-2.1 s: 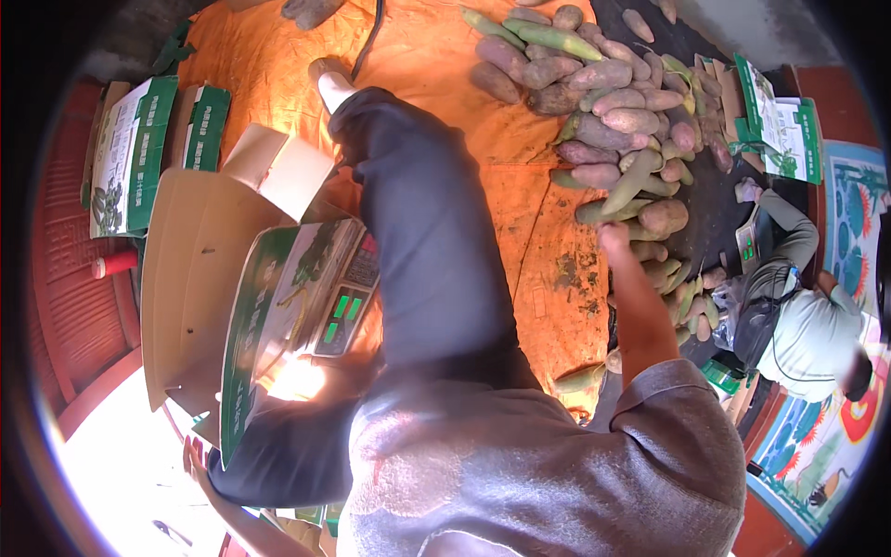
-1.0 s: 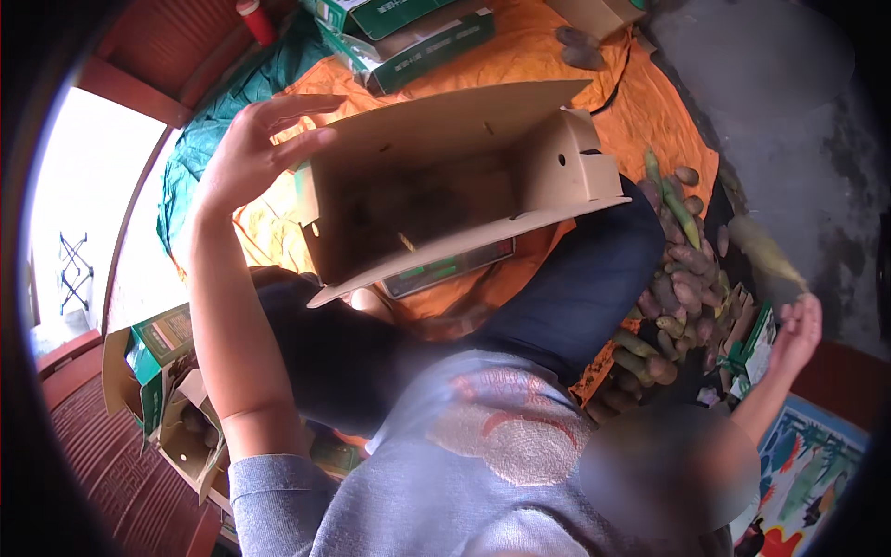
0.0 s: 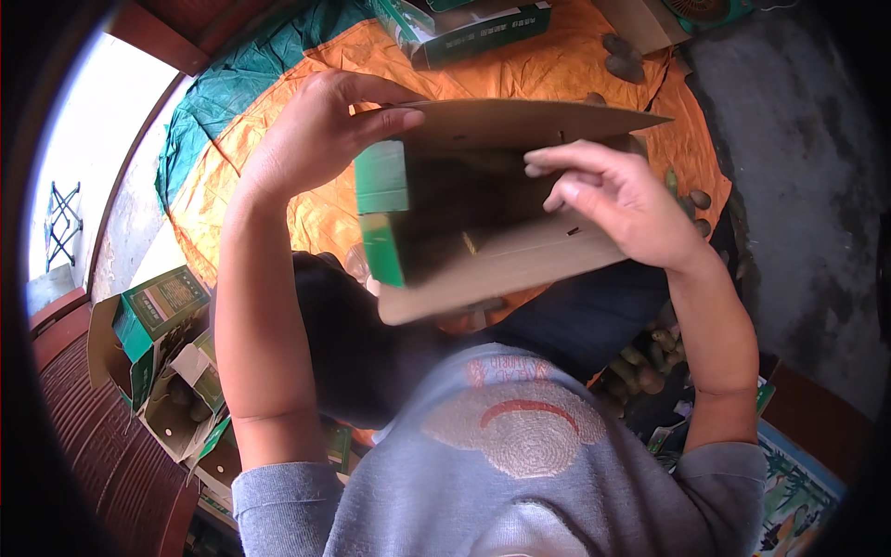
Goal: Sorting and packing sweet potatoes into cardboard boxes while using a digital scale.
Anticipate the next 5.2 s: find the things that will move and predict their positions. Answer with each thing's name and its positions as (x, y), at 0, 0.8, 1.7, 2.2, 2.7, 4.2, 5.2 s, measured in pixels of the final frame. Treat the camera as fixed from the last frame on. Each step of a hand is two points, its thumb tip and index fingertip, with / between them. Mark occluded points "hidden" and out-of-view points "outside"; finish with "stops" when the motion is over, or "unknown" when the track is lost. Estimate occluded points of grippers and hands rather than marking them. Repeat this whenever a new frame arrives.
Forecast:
short pinkish-brown sweet potato: (652, 332) (652, 332) (581, 315) (659, 313) (704, 191) hidden hidden
left hand: (415, 118)/(406, 104) (274, 66)/(277, 47) (218, 201)/(216, 186) (281, 84)/(282, 69) (453, 109)/(448, 90) (268, 62)/(267, 36) unknown
right hand: (568, 187)/(538, 159) (596, 353)/(593, 347) (574, 318)/(586, 329) (672, 318)/(664, 318) (716, 228)/(725, 154) (591, 347)/(588, 339) (624, 314)/(634, 300)

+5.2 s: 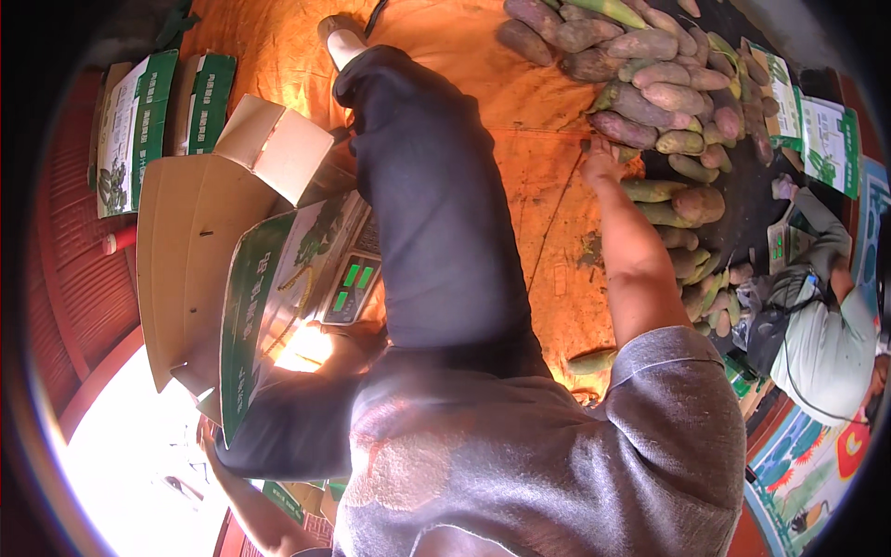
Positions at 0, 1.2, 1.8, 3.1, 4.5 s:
small olive-green sweet potato: (599, 148) (541, 183) (618, 107) hidden hidden
right hand: (590, 163)/(593, 135) (532, 203)/(539, 175) (618, 126)/(640, 96) (197, 342)/(188, 327) (664, 208)/(663, 197)

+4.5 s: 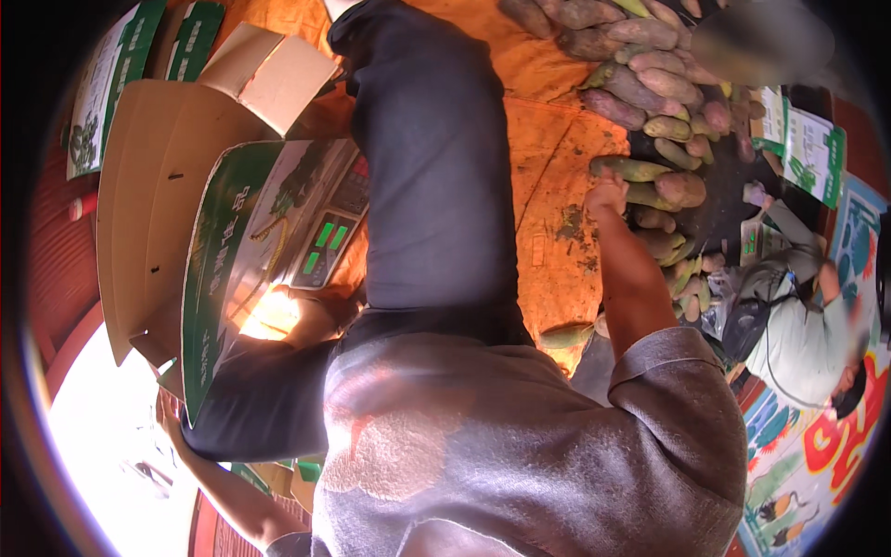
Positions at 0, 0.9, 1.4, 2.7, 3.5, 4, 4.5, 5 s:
thick green sweet potato: (626, 168) (558, 153) hidden hidden (239, 212) stops
oblong pink sweet potato: (668, 85) (668, 85) (668, 85) (668, 85) (668, 85) (668, 85) (668, 85) (641, 69)
right hand: (624, 183)/(624, 172) (558, 154)/(561, 142) (491, 147)/(503, 129) unknown

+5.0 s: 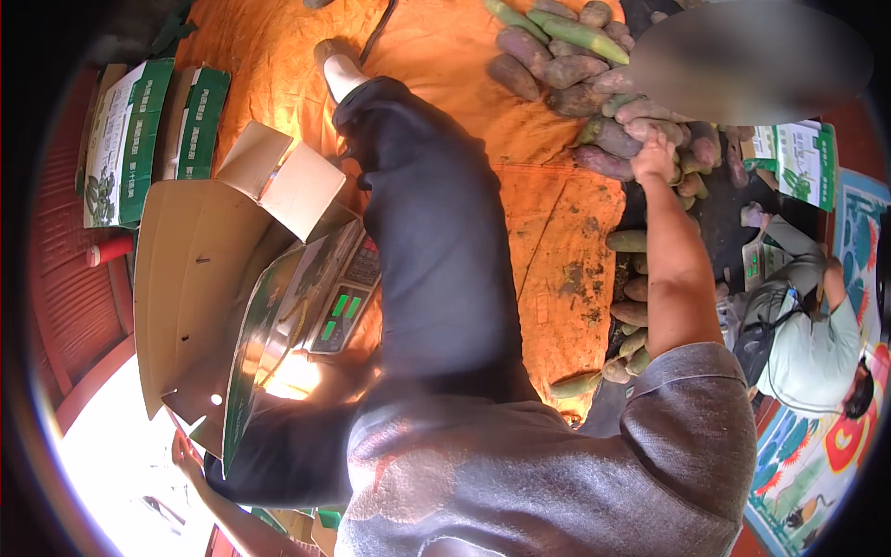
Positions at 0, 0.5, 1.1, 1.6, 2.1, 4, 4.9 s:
oblong pink sweet potato: (654, 131) (655, 116) (644, 76) (257, 177) (272, 326) stops
left hand: (180, 426)/(178, 419) (183, 426)/(182, 419) (141, 401)/(138, 386) (151, 386)/(149, 372) (153, 390)/(150, 376) (154, 394)/(153, 387) (189, 418)/(188, 409)
right hand: (646, 157)/(656, 130) (654, 133)/(650, 120) (640, 75)/(669, 64) (167, 360)/(110, 302) (211, 385)/(178, 367) (586, 230)/(590, 239) (585, 152)/(593, 140)

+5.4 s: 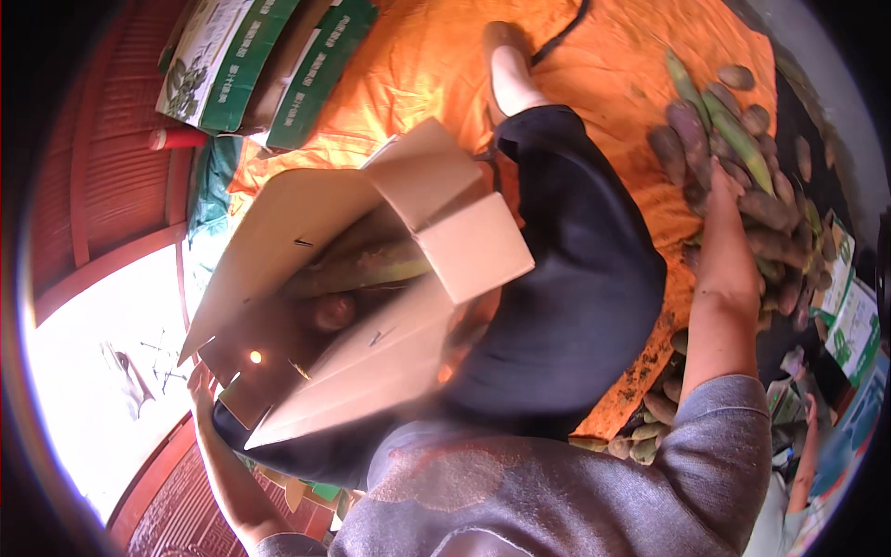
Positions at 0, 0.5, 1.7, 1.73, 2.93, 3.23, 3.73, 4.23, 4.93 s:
large greyish-purple sweet potato: (732, 175) (712, 169) (336, 339) (329, 325) (368, 236) stops
left hand: (204, 363)/(206, 355) (201, 372)/(201, 363) (185, 367)/(183, 342) (184, 367)/(182, 344) (150, 361)/(150, 334) (152, 340)/(153, 316) (155, 332)/(157, 311) (152, 332)/(156, 311) (161, 315)/(167, 299)
right hand: (712, 153)/(737, 193) (696, 166)/(721, 187) (233, 504)/(181, 315) (244, 475)/(194, 320) (693, 292)/(695, 287) (677, 325)/(674, 319) (663, 316)/(662, 323) (669, 317)/(667, 315) (685, 321)/(685, 311)

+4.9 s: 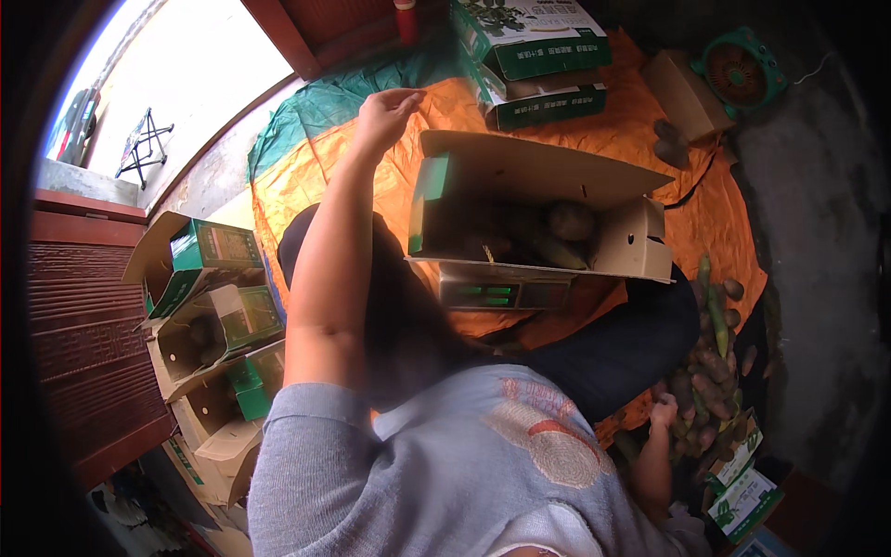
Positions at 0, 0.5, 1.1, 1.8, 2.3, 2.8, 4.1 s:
open green-printed cardboard box: (536, 212) (536, 212) (532, 221) (526, 218) (511, 200) (358, 118) (277, 416)
left hand: (419, 92)/(421, 92) (410, 87)/(424, 102) (474, 152)/(478, 138) (486, 155)/(473, 151) (468, 114)/(464, 112) (285, 78)/(278, 78) (240, 464)/(238, 464)
right hand: (659, 400)/(660, 395) (734, 330)/(739, 318) (633, 283)/(630, 271) (621, 278)/(618, 267) (629, 238)/(617, 227) (534, 75)/(503, 71) (294, 409)/(299, 406)

